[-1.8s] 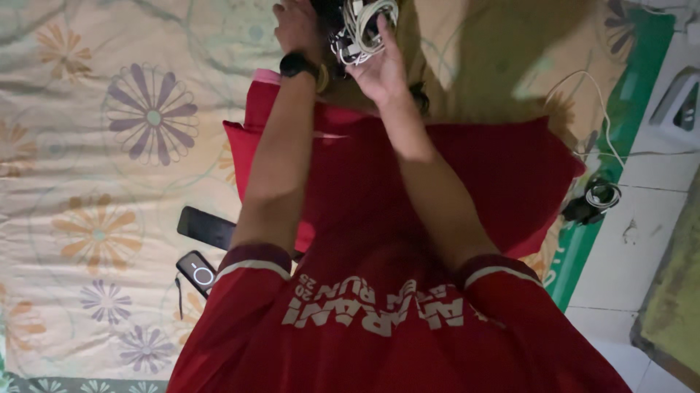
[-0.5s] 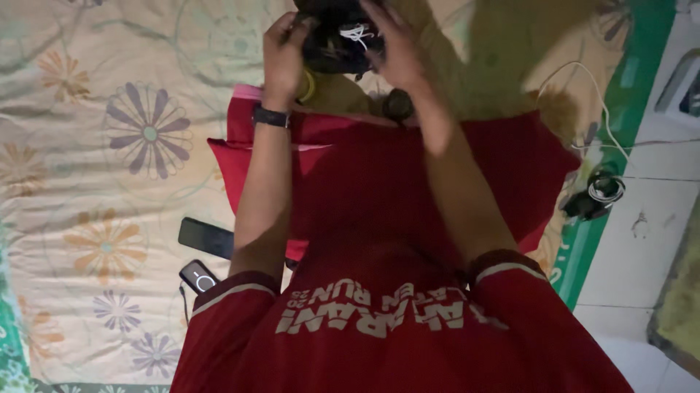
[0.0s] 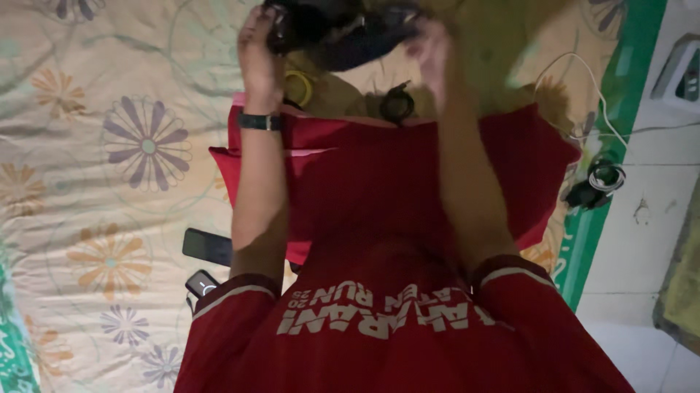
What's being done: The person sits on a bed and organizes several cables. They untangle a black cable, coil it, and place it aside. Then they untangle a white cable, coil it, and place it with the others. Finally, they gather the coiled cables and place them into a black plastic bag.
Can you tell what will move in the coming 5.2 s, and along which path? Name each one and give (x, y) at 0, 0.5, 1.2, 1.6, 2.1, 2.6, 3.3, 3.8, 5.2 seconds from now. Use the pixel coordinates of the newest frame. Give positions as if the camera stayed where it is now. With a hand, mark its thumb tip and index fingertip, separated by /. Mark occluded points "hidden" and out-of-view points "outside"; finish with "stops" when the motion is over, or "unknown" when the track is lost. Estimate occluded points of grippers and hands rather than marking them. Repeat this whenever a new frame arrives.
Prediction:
black plastic bag: (341, 33) (376, 41) (353, 39) (349, 40) (354, 48) (355, 42) (351, 37) (362, 31) (340, 39)
coiled black cable: (396, 105) (396, 105) (398, 41) (384, 48) hidden hidden hidden hidden hidden
coiled yellow cable: (296, 87) (296, 87) (296, 87) (296, 87) hidden hidden (402, 95) (396, 90) hidden
left hand: (272, 14)/(281, 9) (322, 32)/(329, 30) (329, 37)/(332, 46) (308, 34)/(323, 43) (306, 40)/(300, 29) (312, 70)/(306, 50) (376, 83)/(366, 69) (357, 83)/(348, 73) (265, 7)/(257, 0)
right hand: (420, 21)/(405, 24) (406, 80)/(413, 76) (394, 49)/(395, 30) (372, 47)/(367, 32) (399, 51)/(396, 35) (409, 62)/(419, 31) (421, 74)/(415, 73) (409, 65)/(409, 72) (406, 10)/(403, 16)

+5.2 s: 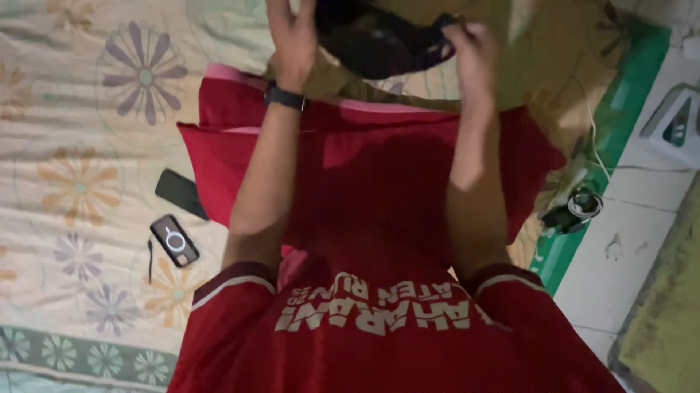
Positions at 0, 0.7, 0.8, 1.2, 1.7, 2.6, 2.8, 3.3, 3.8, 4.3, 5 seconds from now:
black plastic bag: (377, 39) (380, 53) (379, 54) (385, 46) (391, 53) (390, 58) (391, 59) (388, 64) (420, 69) (519, 98) (519, 98)
red pillow with pink trim: (366, 177) (366, 177) (366, 177) (366, 177) (366, 177) (366, 177) (366, 177) (366, 177) (366, 177) (366, 177) (476, 217)
left hand: outside (408, 88)/(419, 84) (405, 79)/(413, 78) (398, 79)/(407, 84) (381, 88)/(390, 65) (389, 75)/(377, 83) (383, 74)/(375, 81) (351, 60)/(341, 61) (380, 82)/(386, 58) (459, 130)/(479, 115) (513, 173)/(536, 165)
right hand: (450, 23)/(445, 28) (401, 83)/(408, 82) (408, 81)/(419, 78) (406, 99)/(407, 86) (394, 77)/(396, 69) (383, 106)/(392, 91) (389, 101)/(388, 88) (412, 109)/(412, 105) (448, 113)/(459, 92) (492, 141)/(513, 116) (530, 195)/(558, 178)

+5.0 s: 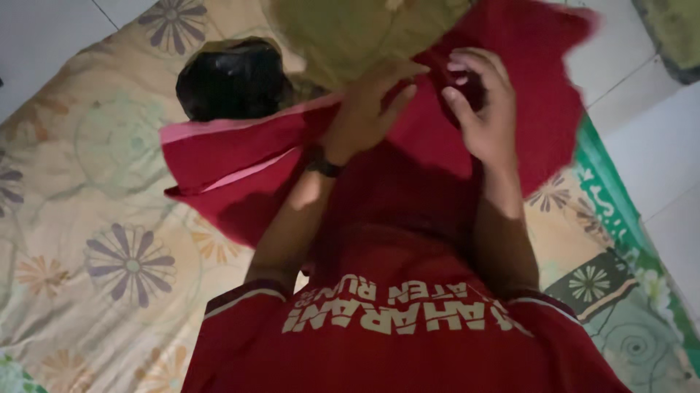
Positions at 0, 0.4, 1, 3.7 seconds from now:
red pillow with pink trim: (394, 155) (390, 158) (375, 174) (381, 205)
left hand: (412, 90)/(422, 68) (427, 99)/(439, 82) (419, 96)/(428, 78) (397, 94)/(412, 75)
right hand: (446, 91)/(454, 58) (445, 115)/(464, 83) (476, 122)/(497, 88) unknown

